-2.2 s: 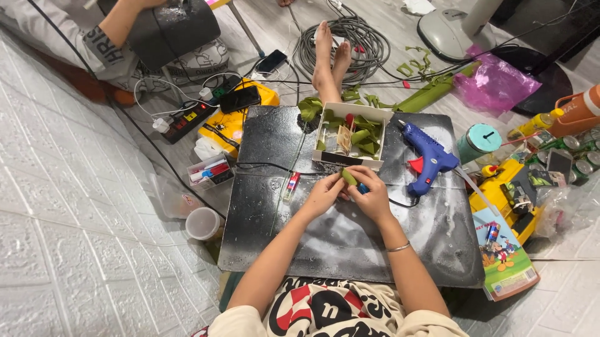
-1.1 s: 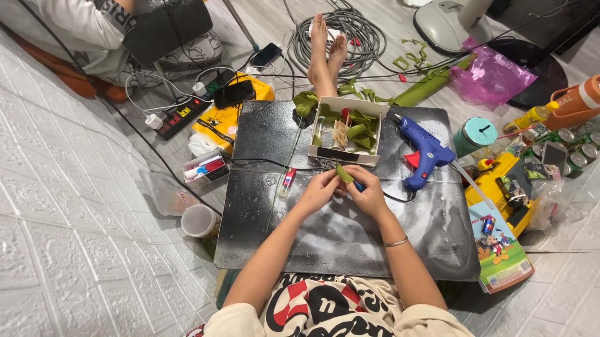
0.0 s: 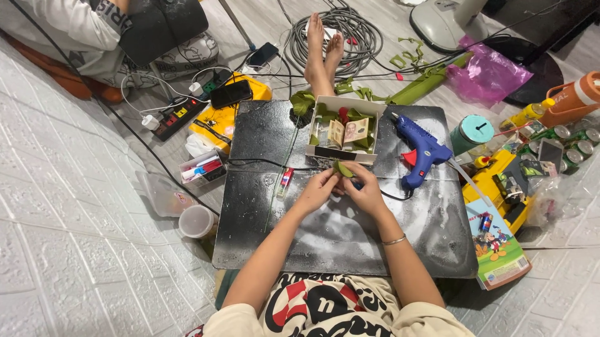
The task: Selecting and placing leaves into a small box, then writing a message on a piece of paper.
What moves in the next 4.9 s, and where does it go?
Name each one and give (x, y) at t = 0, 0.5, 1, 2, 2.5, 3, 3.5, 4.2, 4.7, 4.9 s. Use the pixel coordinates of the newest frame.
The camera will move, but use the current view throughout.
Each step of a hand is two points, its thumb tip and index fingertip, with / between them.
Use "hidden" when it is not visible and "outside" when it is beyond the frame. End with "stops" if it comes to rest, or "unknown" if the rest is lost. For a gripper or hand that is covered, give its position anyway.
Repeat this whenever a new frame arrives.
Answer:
green paper leaf: (344, 169) (341, 172) (336, 164) (341, 171) (340, 171) (341, 172) (342, 164) (341, 166) (339, 163) (331, 161)
blue-handled scissors: (357, 182) (356, 183) (367, 174) (355, 182) (354, 183) (355, 183) (364, 176) (358, 182) hidden hidden
left hand: (339, 176)/(346, 171) (338, 173)/(345, 171) (333, 167)/(335, 179) (337, 173)/(344, 172) (337, 172)/(344, 172) (337, 173)/(343, 172) (338, 170)/(340, 183) (336, 170)/(343, 172) (335, 169)/(337, 183) (328, 164)/(333, 177)
right hand: (342, 179)/(338, 164) (343, 180)/(339, 164) (358, 163)/(356, 148) (340, 178)/(334, 168) (340, 179)/(333, 168) (341, 180)/(334, 169) (351, 167)/(349, 157) (343, 178)/(337, 159) (347, 166)/(346, 158) (347, 172)/(353, 144)

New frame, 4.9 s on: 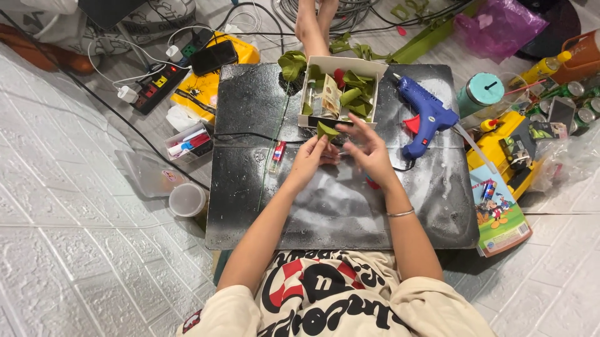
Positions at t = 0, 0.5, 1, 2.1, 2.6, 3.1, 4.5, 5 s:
green paper leaf: (327, 131) (342, 145) (333, 136) (333, 134) (340, 136) (321, 127) (336, 138) (339, 136)
left hand: (324, 135)/(329, 149) (335, 146)/(342, 152) (328, 139)/(334, 152) (328, 137)/(333, 150) (333, 138)/(339, 149) (318, 131)/(325, 147) (331, 141)/(335, 152) (331, 139)/(338, 142)
right hand: (344, 144)/(351, 112) (340, 150)/(335, 142) (344, 150)/(343, 119) (338, 156)/(337, 127) (341, 141)/(337, 135) (341, 145)/(337, 119) (335, 144)/(331, 136) (339, 143)/(333, 132)

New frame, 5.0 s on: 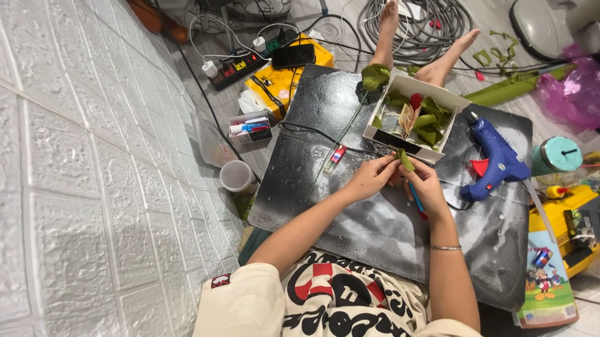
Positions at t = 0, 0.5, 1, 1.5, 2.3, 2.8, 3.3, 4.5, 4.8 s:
green paper leaf: (406, 161) (404, 156) (389, 145) (401, 162) (438, 145) (425, 142) (425, 142) hidden hidden
blue-handled scissors: (415, 195) (411, 193) (409, 188) (413, 203) (430, 183) (441, 171) (444, 172) (456, 180) (455, 170)
small box of colored paper notes: (249, 127) (249, 127) (249, 127) (249, 127) (249, 127) (249, 127) (249, 127) (265, 114) (263, 120)
left hand: (397, 162)/(402, 167) (397, 161)/(399, 174) (386, 149)/(390, 161) (396, 165)/(399, 170) (396, 169)/(397, 181) (398, 171)/(399, 181) (395, 171)/(397, 180) (262, 135)/(261, 133) (257, 148)/(258, 142)
right hand: (403, 168)/(399, 156) (403, 163)/(399, 155) (407, 165)/(399, 151) (404, 168)/(396, 155) (439, 154)/(444, 150) (435, 155)/(434, 144) (437, 155)/(438, 144) (450, 163)/(452, 155) (447, 154)/(448, 145)

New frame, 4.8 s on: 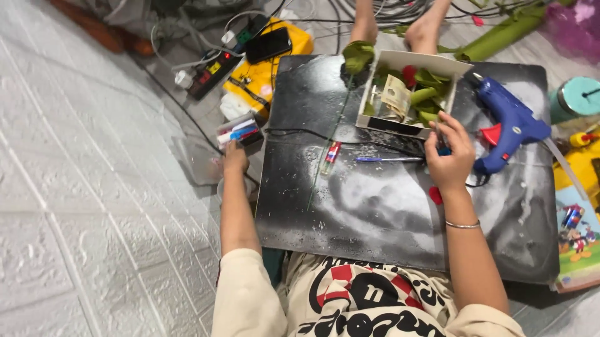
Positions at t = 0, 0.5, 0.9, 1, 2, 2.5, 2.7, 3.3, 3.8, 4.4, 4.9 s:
blue-handled scissors: (443, 151) (461, 161) (453, 164) (465, 161) (463, 157) (471, 174) (456, 170) (419, 164) hidden hidden (465, 173)
small box of colored paper notes: (238, 132) (234, 125) (266, 55) (315, 71) (444, 89) (459, 96) (422, 103) (406, 105) (411, 101) (401, 102) (401, 102)
blue ballpoint pen: (387, 159) (387, 159) (387, 159) (387, 159) (387, 159) (387, 159) (387, 159) (387, 159) (395, 165) (409, 164) (409, 164)
left hand: (241, 161)/(241, 153) (232, 149)/(230, 138) (255, 89)/(256, 89) (289, 95)/(290, 95) (406, 144)/(405, 66) (416, 115)/(425, 58) (393, 121)/(394, 75) (385, 93)/(395, 81) (392, 99)/(398, 91) (390, 182)/(384, 167) (371, 151)/(382, 156)
right hand: (432, 134)/(431, 125) (440, 146)/(441, 137) (434, 146)/(436, 136) (449, 141)/(448, 131) (477, 107)/(452, 99) (482, 119)/(487, 102) (448, 117)/(437, 116) (404, 165)/(403, 156) (380, 176)/(380, 160) (414, 163)/(417, 151) (387, 178)/(390, 156)

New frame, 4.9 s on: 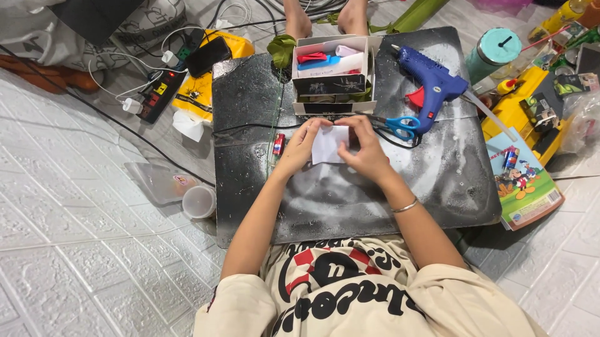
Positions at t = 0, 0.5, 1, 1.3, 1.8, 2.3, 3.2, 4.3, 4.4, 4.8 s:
white handwritten sheet of paper: (330, 145) (332, 145) (334, 140) (343, 142) (343, 147) (340, 148) (342, 150) (329, 154) (335, 161) (339, 166)
left hand: (318, 122)/(332, 125) (323, 129)/(331, 126) (337, 156)/(333, 123) (331, 143)/(333, 119) (345, 183)/(335, 158) (344, 180)/(333, 160) (333, 186)/(336, 159) (328, 163)/(318, 149) (336, 166)/(334, 160) (352, 195)/(383, 220)
right hand: (340, 146)/(337, 123) (329, 157)/(328, 133) (351, 129)/(349, 134) (357, 129)/(369, 98) (345, 136)/(352, 118) (353, 123)/(355, 115) (357, 124)/(358, 113) (358, 154)/(347, 134) (336, 195)/(338, 149) (351, 144)/(353, 122)

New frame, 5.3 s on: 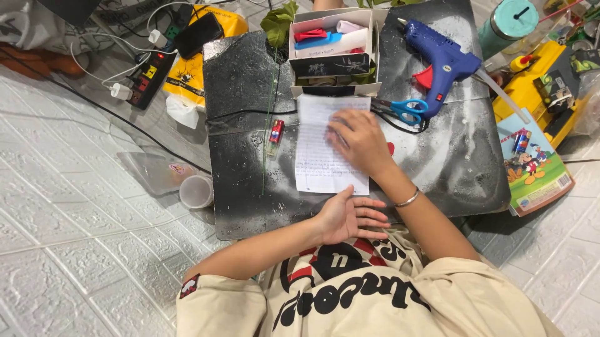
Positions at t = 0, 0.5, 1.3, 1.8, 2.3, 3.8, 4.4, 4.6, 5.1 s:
white handwritten sheet of paper: (331, 146) (328, 150) (334, 156) (329, 135) (325, 136) (322, 132) (332, 136) stops
left hand: (354, 184)/(383, 204) (317, 198)/(318, 127) (325, 208)/(321, 134) (325, 166)/(303, 114) (311, 160)/(309, 130) (300, 135)/(302, 128) (297, 119)/(302, 124) (306, 122)/(301, 117) (320, 129)/(302, 117)
right hand: (329, 133)/(329, 124) (318, 171)/(319, 119) (352, 154)/(374, 143) (359, 140)/(352, 130) (352, 148)/(350, 121) (356, 124)/(352, 120) (359, 114)/(355, 111) (355, 117)/(354, 112) (342, 128)/(353, 106)

